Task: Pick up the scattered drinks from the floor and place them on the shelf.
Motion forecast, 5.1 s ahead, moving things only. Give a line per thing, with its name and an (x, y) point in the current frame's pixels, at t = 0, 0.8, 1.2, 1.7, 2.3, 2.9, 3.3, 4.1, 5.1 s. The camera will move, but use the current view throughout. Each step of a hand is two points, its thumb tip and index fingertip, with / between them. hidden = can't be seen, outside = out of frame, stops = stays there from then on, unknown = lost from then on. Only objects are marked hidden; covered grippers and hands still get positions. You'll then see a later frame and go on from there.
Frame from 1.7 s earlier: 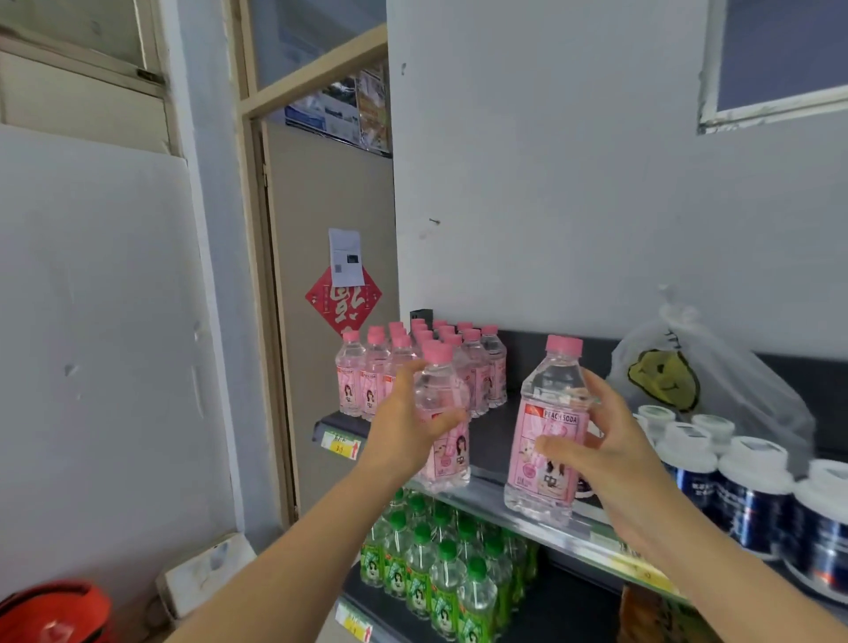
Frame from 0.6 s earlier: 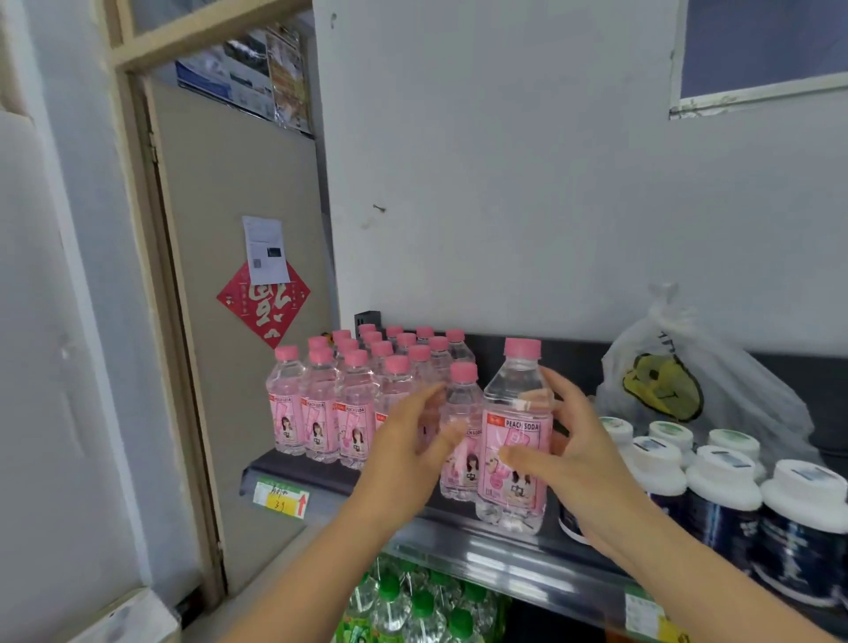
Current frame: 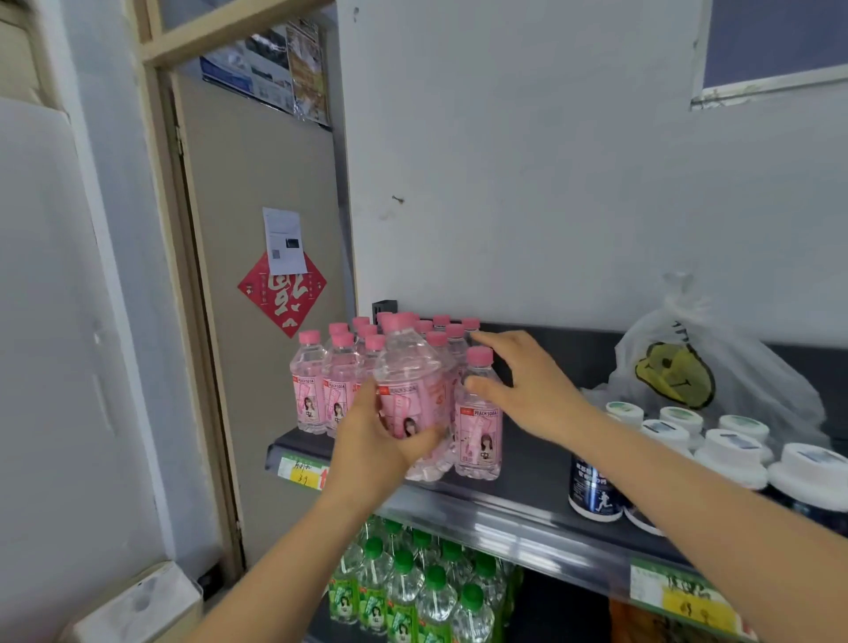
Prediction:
small pink peach soda bottle: (478, 418) (480, 394) (490, 398) stops
small pink peach soda bottle: (412, 398) (431, 405) (458, 404) (464, 408) (463, 406) (466, 422) stops
left hand: (446, 428)/(416, 386) (459, 437)/(434, 400) (482, 436)/(439, 391) (494, 446)/(439, 383) (440, 467)/(407, 410) (443, 546)/(422, 502) outside outside outside
right hand: (466, 378)/(469, 324) (462, 383)/(473, 327) (499, 345)/(496, 299) (478, 386)/(465, 329) (456, 410)/(455, 337) (474, 608)/(463, 523) outside outside outside

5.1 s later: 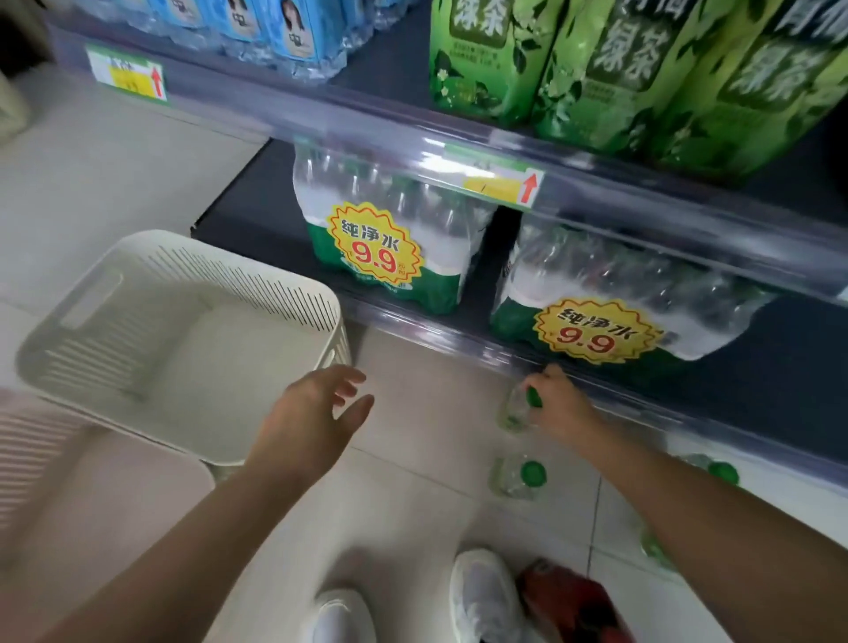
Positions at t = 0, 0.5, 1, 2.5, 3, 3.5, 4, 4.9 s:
small green lime soda bottle: (518, 406) (585, 422) (424, 370) (423, 390) hidden hidden hidden hidden
small green lime soda bottle: (514, 476) (514, 476) (514, 476) (585, 399) hidden hidden hidden hidden
left hand: (369, 399)/(367, 384) (538, 452)/(482, 318) (467, 388)/(403, 309) (552, 419)/(432, 282) unknown
right hand: (530, 413)/(522, 393) (563, 382)/(563, 350) (509, 351)/(499, 313) (631, 348)/(643, 318) unknown

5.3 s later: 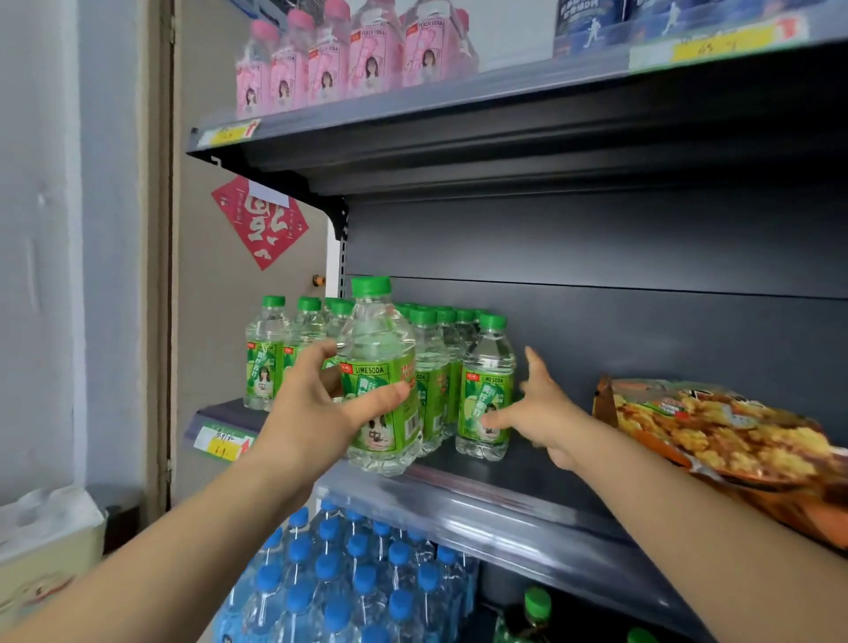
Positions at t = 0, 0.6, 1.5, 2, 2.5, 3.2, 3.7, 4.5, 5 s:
small green lime soda bottle: (378, 378) (480, 389) (472, 391) (479, 391) (466, 393) (483, 405) stops
small green lime soda bottle: (486, 388) (504, 382) stops
left hand: (412, 385)/(350, 324) (508, 398)/(448, 352) (488, 400)/(446, 338) (499, 423)/(456, 339) (404, 449)/(373, 379) (413, 540)/(385, 483) outside outside unknown
right hand: (475, 424)/(522, 344) (546, 420)/(565, 347) (567, 421)/(580, 335) (527, 394)/(547, 338) (438, 429)/(487, 406) (503, 451)/(523, 382) outside unknown

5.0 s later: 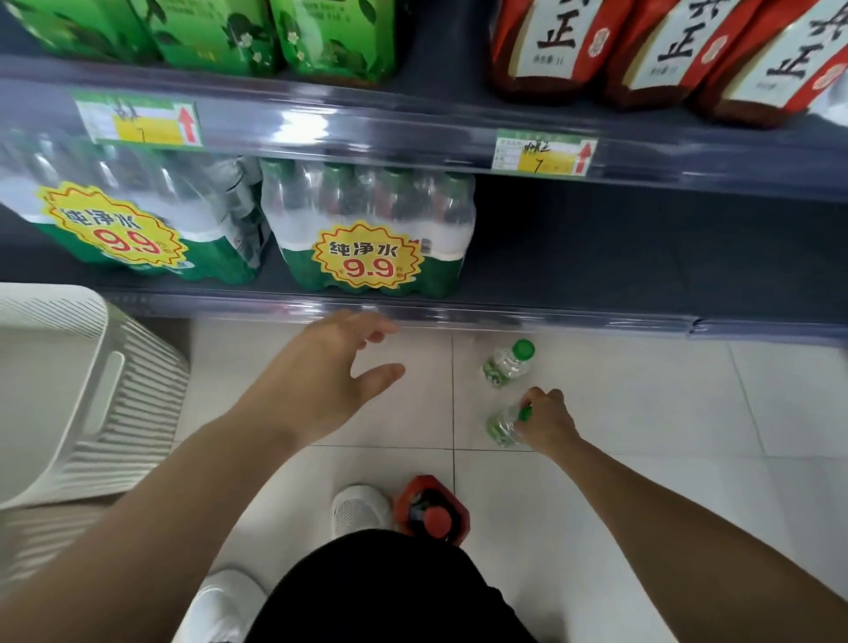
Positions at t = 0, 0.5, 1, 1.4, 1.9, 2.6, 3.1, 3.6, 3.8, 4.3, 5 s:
small green lime soda bottle: (507, 424) (396, 376) (307, 340) (283, 326) (291, 327) (172, 331) hidden hidden hidden hidden hidden
small green lime soda bottle: (507, 363) (507, 363) (507, 363) (503, 362) (472, 389) (404, 350) hidden hidden hidden hidden hidden
left hand: (402, 365)/(401, 321) (404, 401)/(389, 283) (357, 351)/(318, 267) (334, 333)/(286, 266) (343, 336)/(297, 266) (280, 314)/(251, 254) unknown
right hand: (516, 421)/(521, 407) (428, 344)/(425, 330) (410, 280)/(410, 267) (513, 363)/(520, 331) (479, 395)/(482, 380) (410, 307)/(410, 289) unknown

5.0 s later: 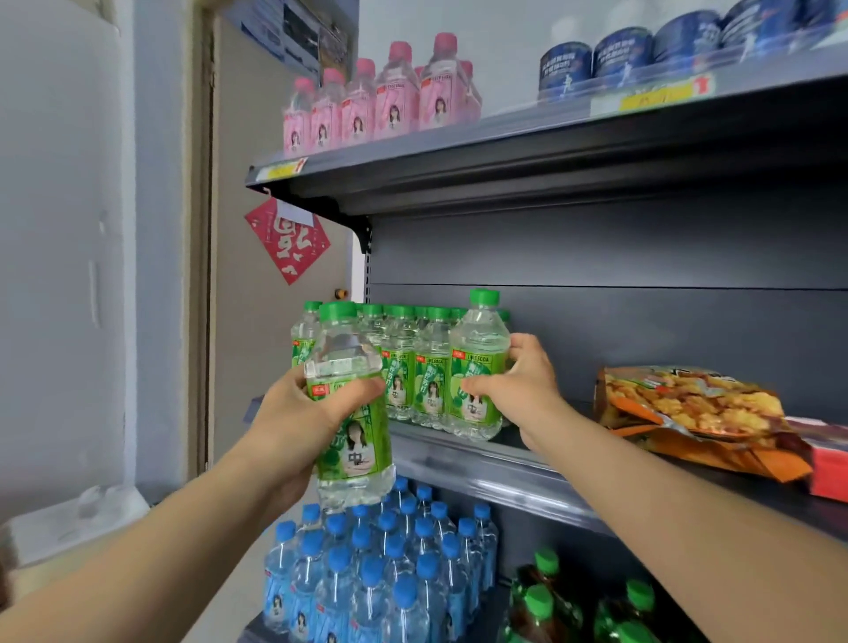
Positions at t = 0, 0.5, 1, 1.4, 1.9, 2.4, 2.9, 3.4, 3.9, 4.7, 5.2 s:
small green lime soda bottle: (348, 407) (384, 384) (398, 366) (427, 359) (472, 367) (476, 374) (476, 374) (482, 368) hidden hidden hidden
small green lime soda bottle: (477, 366) (473, 367) (485, 372) (488, 368) (511, 364) (511, 364) (511, 364) (511, 364) hidden hidden hidden
left hand: (392, 383)/(373, 355) (429, 367)/(397, 343) (432, 356)/(419, 338) (463, 348)/(441, 328) (502, 356)/(457, 322) (498, 408)/(456, 336) (490, 411)/(460, 340) (496, 402)/(458, 339) outside outside outside
right hand: (459, 383)/(495, 344) (451, 384)/(490, 341) (468, 389)/(500, 352) (465, 387)/(497, 367) (545, 379)/(550, 345) (529, 395)/(533, 345) (553, 413)/(554, 361) (568, 431)/(568, 374) outside outside unknown

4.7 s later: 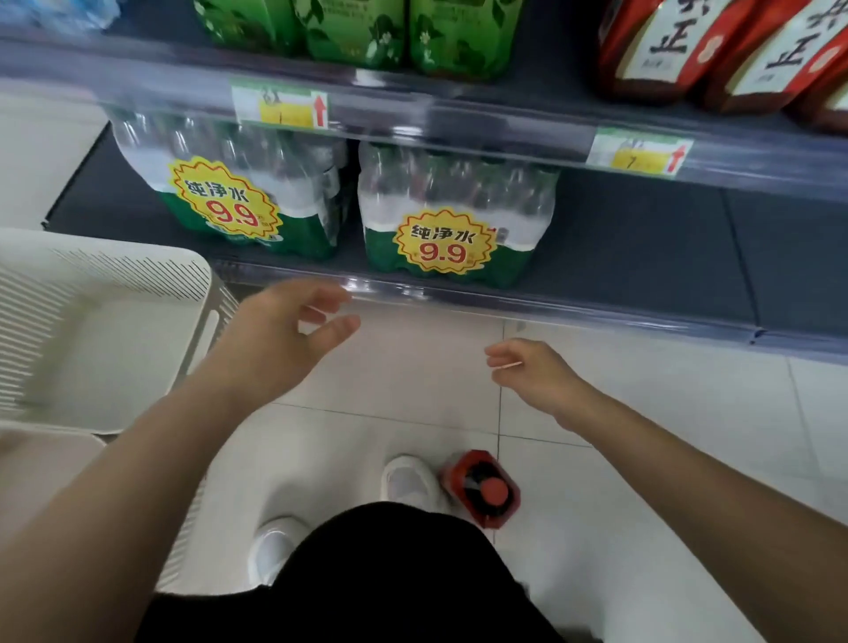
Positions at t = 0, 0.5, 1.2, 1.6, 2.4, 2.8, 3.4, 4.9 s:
large red herbal tea bottle: (481, 488) (477, 492) (469, 417) (370, 230) (305, 31) outside outside outside
large red herbal tea bottle: (775, 46) (775, 46) (775, 46) (775, 46) (775, 46) (775, 46) (775, 46) outside
left hand: (356, 318)/(351, 296) (370, 345)/(367, 320) (406, 371)/(402, 309) (440, 343)/(363, 157) (428, 44)/outside outside outside outside
right hand: (494, 372)/(483, 350) (484, 521)/(460, 463) (478, 427)/(470, 404) (382, 219)/(331, 133) (300, 202)/outside (706, 209)/outside outside (750, 124)/outside

